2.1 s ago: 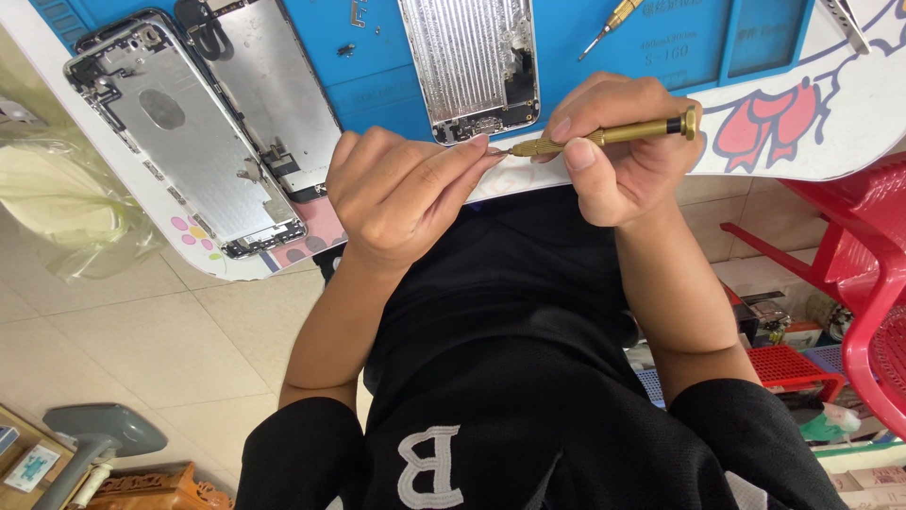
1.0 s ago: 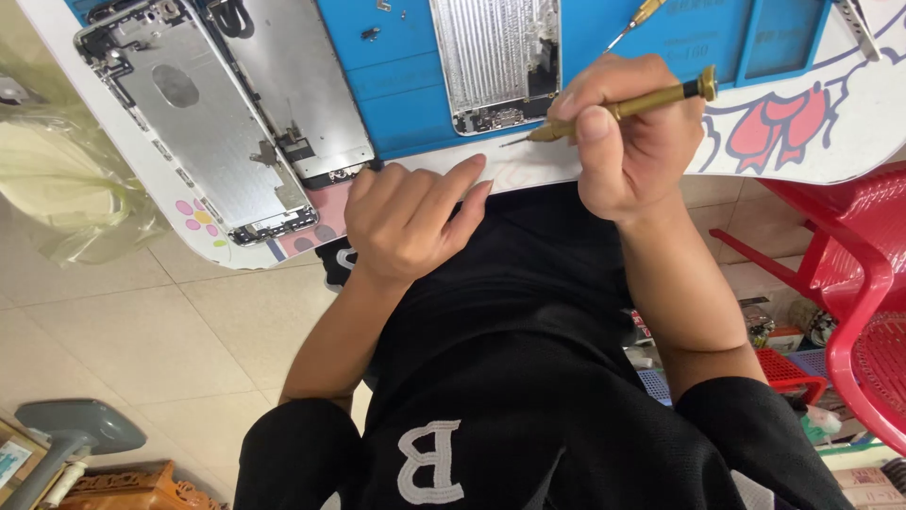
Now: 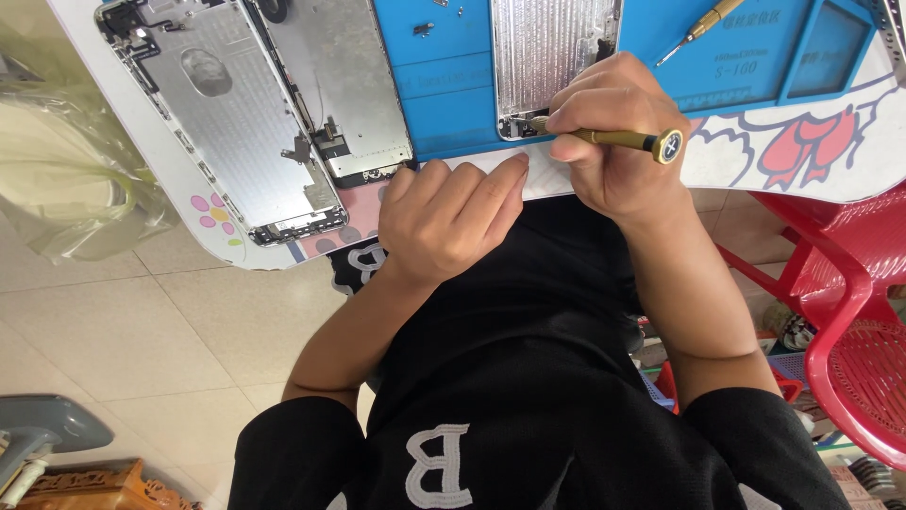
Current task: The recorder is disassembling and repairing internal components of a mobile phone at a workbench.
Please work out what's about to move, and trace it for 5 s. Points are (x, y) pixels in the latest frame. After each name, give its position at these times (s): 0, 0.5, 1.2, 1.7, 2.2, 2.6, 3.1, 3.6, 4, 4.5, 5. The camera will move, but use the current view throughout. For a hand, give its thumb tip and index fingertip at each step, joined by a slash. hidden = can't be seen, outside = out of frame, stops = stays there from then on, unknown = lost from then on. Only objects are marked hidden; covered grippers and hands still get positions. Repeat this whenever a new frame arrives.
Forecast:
gold precision screwdriver with black band and round cap: (603, 136) (596, 140) (575, 151) hidden hidden hidden hidden (718, 96) (707, 95) (868, 41) (839, 19)
left hand: (514, 161)/(517, 154) (515, 162)/(518, 153) (516, 175)/(515, 167) (519, 180)/(516, 174) (518, 182)/(513, 175) (517, 178)/(519, 170) (531, 179)/(533, 174) (576, 159)/(584, 121) (578, 149)/(581, 114) (568, 142)/(577, 109) (565, 142)/(573, 105)
right hand: (540, 159)/(566, 118) (530, 156)/(560, 117) (538, 158)/(552, 104) (522, 166)/(588, 139) (518, 162)/(578, 149) (511, 140)/(587, 143) (541, 134)/(625, 131) (718, 81)/(709, 93) (688, 89)/(707, 66) (874, 36)/(850, 28) (847, 1)/outside

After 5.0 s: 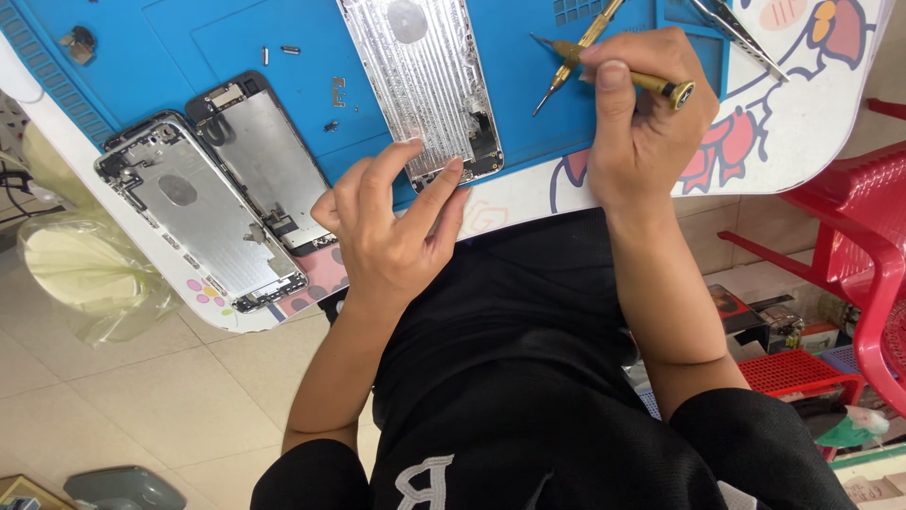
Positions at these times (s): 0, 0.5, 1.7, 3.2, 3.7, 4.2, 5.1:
gold precision screwdriver with black band and round cap: (614, 69) (612, 117) (551, 176) (542, 183) (541, 180) (541, 177) (601, 141)
left hand: (468, 189)/(456, 162) (469, 195)/(446, 164) (471, 215)/(449, 205) (467, 219)/(440, 214) (462, 213)/(440, 207) (464, 214)/(442, 205) (458, 199)/(466, 166)
right hand: (607, 60)/(596, 56) (613, 117)/(595, 106) (550, 173)/(538, 162) (541, 189)/(534, 171) (538, 188)/(533, 167) (534, 184)/(529, 163) (614, 147)/(594, 123)

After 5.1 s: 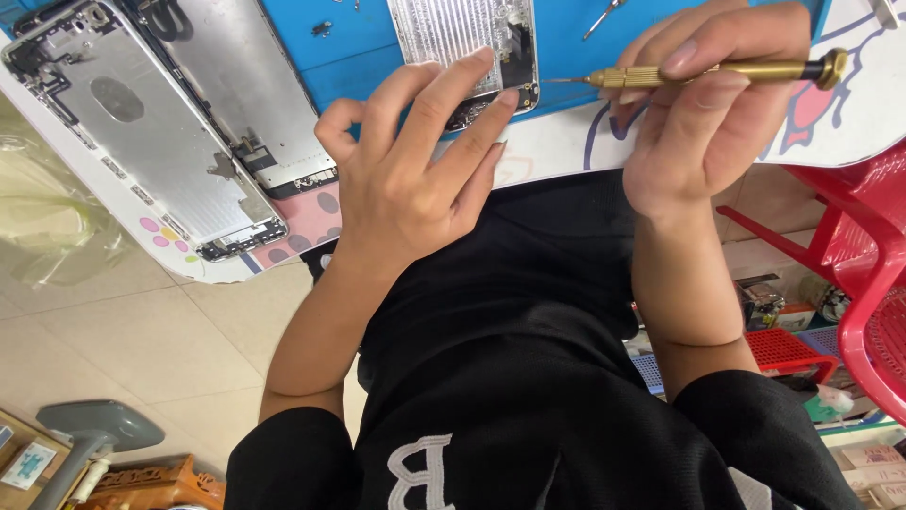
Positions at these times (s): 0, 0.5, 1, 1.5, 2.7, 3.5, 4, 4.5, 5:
gold precision screwdriver with black band and round cap: (701, 74) (675, 76) (654, 75) (631, 114) (608, 119) (564, 111) (544, 112) (530, 127) (549, 137)
left hand: (485, 142)/(503, 98) (477, 120)/(498, 88) (469, 117)/(502, 85) (469, 121)/(502, 85) (477, 120)/(503, 83) (477, 133)/(496, 105) (470, 137)/(493, 103) (460, 145)/(482, 109) (458, 149)/(476, 114)
right hand: (725, 82)/(690, 49) (679, 98)/(655, 58) (658, 90)/(637, 54) (597, 134)/(604, 91) (558, 131)/(584, 92) (566, 135)/(629, 119) (593, 118)/(648, 131) (532, 147)/(606, 132) (519, 143)/(604, 151)

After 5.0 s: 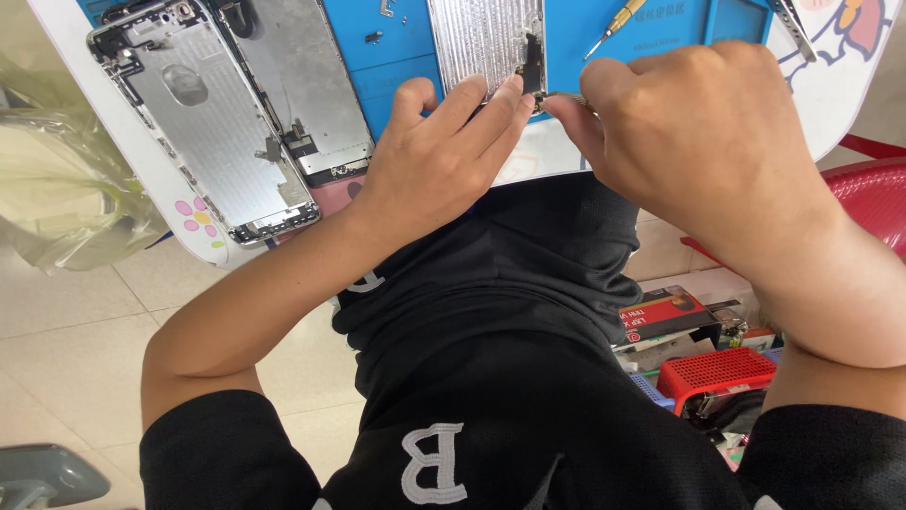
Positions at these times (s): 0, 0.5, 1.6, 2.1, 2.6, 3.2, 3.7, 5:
gold precision screwdriver with black band and round cap: (583, 103) (609, 112) outside (659, 6) (628, 54) (646, 39) (698, 48) (534, 38)
left hand: (496, 124)/(515, 94) (496, 174)/(510, 128) (503, 157)/(512, 137) (515, 152)/(518, 132) (506, 156)/(509, 138) (495, 160)/(498, 149) (502, 187)/(500, 176) (531, 199)/(495, 182)
right hand: (558, 109)/(627, 114) (571, 111)/(600, 111) (628, 33)/outside (613, 35)/(653, 44) (616, 42)/(642, 42) (611, 38)/(635, 29) (694, 36)/(712, 24) (541, 34)/(548, 5)

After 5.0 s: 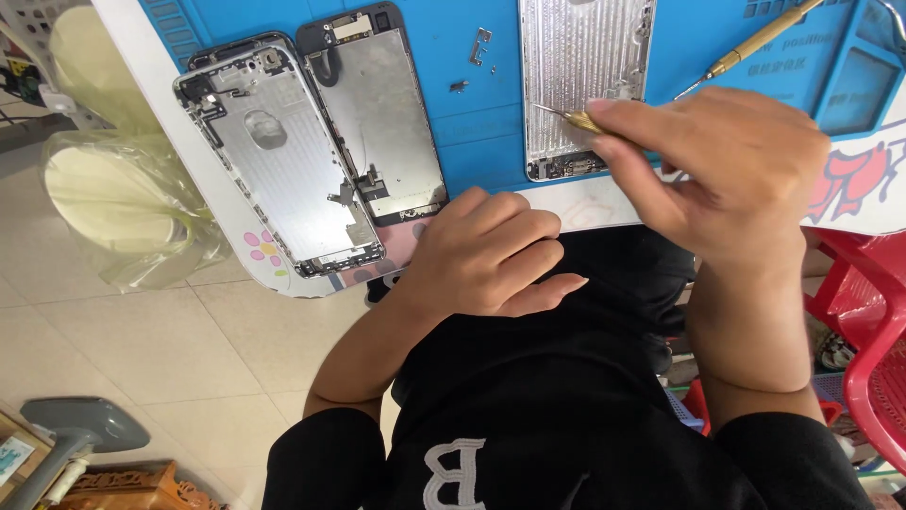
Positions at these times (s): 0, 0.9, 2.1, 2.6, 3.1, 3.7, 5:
gold precision screwdriver with black band and round cap: (602, 127) (605, 166) (601, 193) (614, 206) (626, 211) (657, 213) (684, 194)
left hand: (577, 277)/(543, 256) (529, 194)/(511, 177) (496, 174)/(482, 159) (483, 174)/(480, 160) (558, 200)/(560, 179) (566, 219)/(552, 200) (586, 242)/(559, 223)
right hand: (609, 121)/(623, 102) (580, 153)/(582, 134) (583, 182)/(584, 169) (602, 188)/(603, 179) (597, 199)/(606, 187) (617, 205)/(636, 189) (704, 189)/(672, 175)

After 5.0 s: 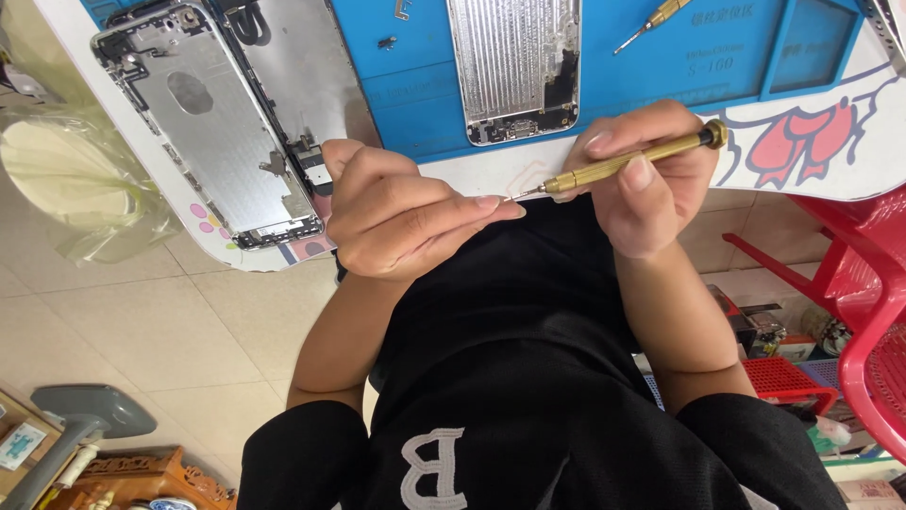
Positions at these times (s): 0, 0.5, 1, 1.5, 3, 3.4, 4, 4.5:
gold precision screwdriver with black band and round cap: (623, 164) (617, 177) (613, 179) (615, 176) (635, 127) (634, 134) (631, 138) (661, 140)
left hand: (523, 219)/(487, 198) (523, 230)/(486, 199) (521, 228)/(484, 199) (523, 227)/(480, 198) (529, 193)/(516, 183) (529, 193)/(514, 183) (533, 194)/(515, 186) (549, 160)/(522, 134)
right hand: (639, 157)/(612, 146) (618, 179)/(590, 173) (608, 182)/(583, 175) (606, 180)/(582, 171) (577, 112)/(589, 119) (575, 116)/(586, 119) (570, 121)/(586, 121) (603, 138)/(608, 122)

